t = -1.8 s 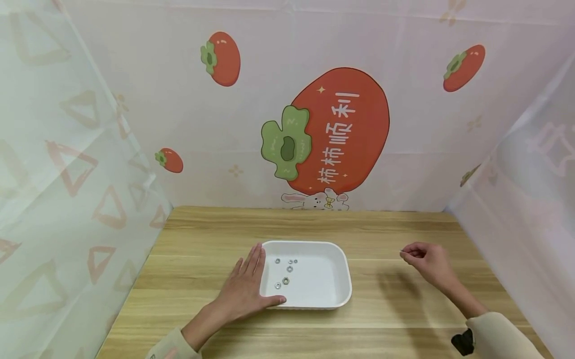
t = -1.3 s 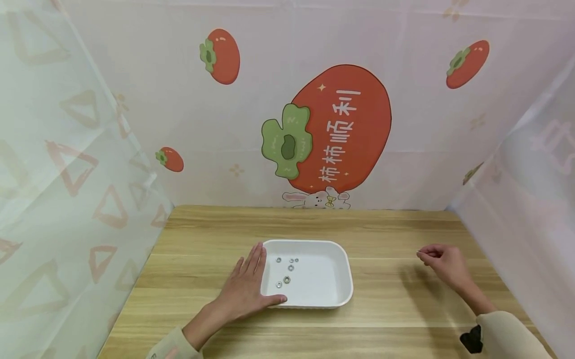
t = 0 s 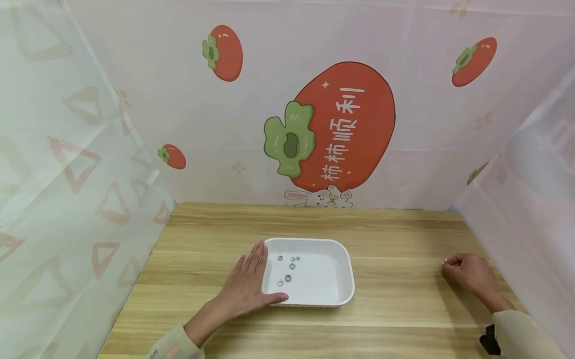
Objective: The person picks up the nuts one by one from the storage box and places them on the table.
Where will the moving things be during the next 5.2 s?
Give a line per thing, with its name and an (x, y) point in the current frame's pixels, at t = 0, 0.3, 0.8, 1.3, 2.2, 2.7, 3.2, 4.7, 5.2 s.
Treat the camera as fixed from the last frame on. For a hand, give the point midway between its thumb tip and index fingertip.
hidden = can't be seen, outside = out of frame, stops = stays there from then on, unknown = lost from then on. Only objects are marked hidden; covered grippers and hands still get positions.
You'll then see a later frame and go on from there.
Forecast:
right hand: (445, 267) (445, 268) (443, 273) (444, 272) (420, 261) (377, 252) (346, 251) (290, 268) (287, 277)

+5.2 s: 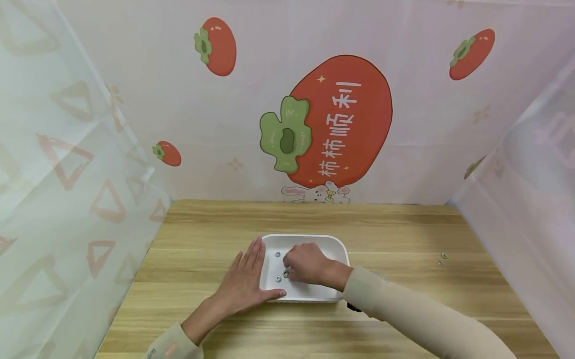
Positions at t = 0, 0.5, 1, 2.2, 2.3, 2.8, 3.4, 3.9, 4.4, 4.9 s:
large brass-colored nut: (286, 274) (286, 273) (286, 273) (292, 263) (293, 261) (301, 256) (317, 254) (333, 253) (353, 251) (377, 247)
right hand: (285, 274) (285, 277) (285, 277) (289, 267) (290, 266) (298, 261) (314, 259) (330, 259) (350, 257) (373, 250)

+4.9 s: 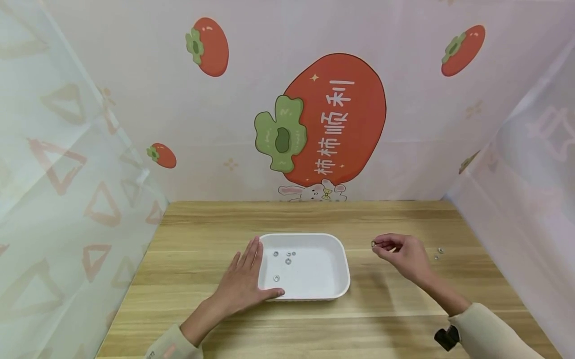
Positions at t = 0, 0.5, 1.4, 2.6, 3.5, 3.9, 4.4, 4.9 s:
large brass-colored nut: (374, 244) (394, 239) (421, 237) (424, 249) stops
right hand: (370, 247) (392, 242) (420, 240) (425, 250) (423, 252) (424, 252) (424, 251) (409, 244)

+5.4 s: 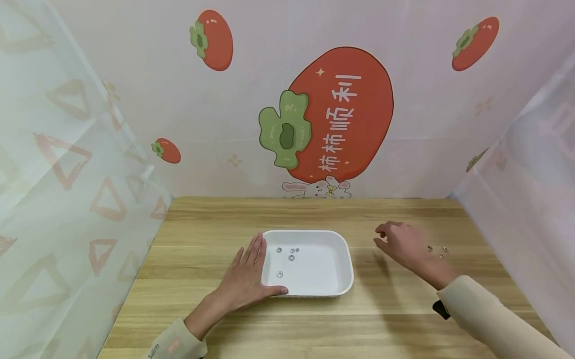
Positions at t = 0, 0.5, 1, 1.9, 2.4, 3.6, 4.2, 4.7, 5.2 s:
medium silver nut: (279, 274) (279, 274) (279, 274) (279, 274) (279, 274) (282, 271) (292, 259) (307, 253) (320, 249)
right hand: (373, 238) (340, 247) (309, 257) (281, 270) (278, 274) (282, 274) (289, 261) (305, 256) (316, 253)

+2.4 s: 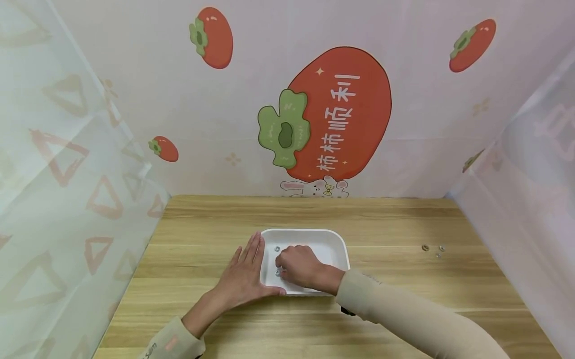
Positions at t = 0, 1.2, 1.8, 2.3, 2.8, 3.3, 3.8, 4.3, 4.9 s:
medium silver nut: (278, 272) (280, 270) (291, 258) (306, 252) (318, 248) (330, 246) (345, 246) (367, 247) (389, 249)
right hand: (276, 273) (281, 273) (287, 260) (303, 255) (314, 252) (326, 250) (342, 251) (364, 249) (385, 252)

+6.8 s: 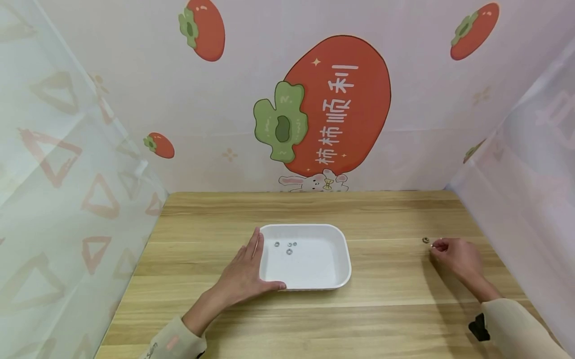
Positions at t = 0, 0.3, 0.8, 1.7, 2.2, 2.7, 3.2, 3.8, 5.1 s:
right hand: (430, 251) (430, 251) (431, 255) (430, 255) (417, 243) (384, 240) (350, 239) (315, 240) (286, 250)

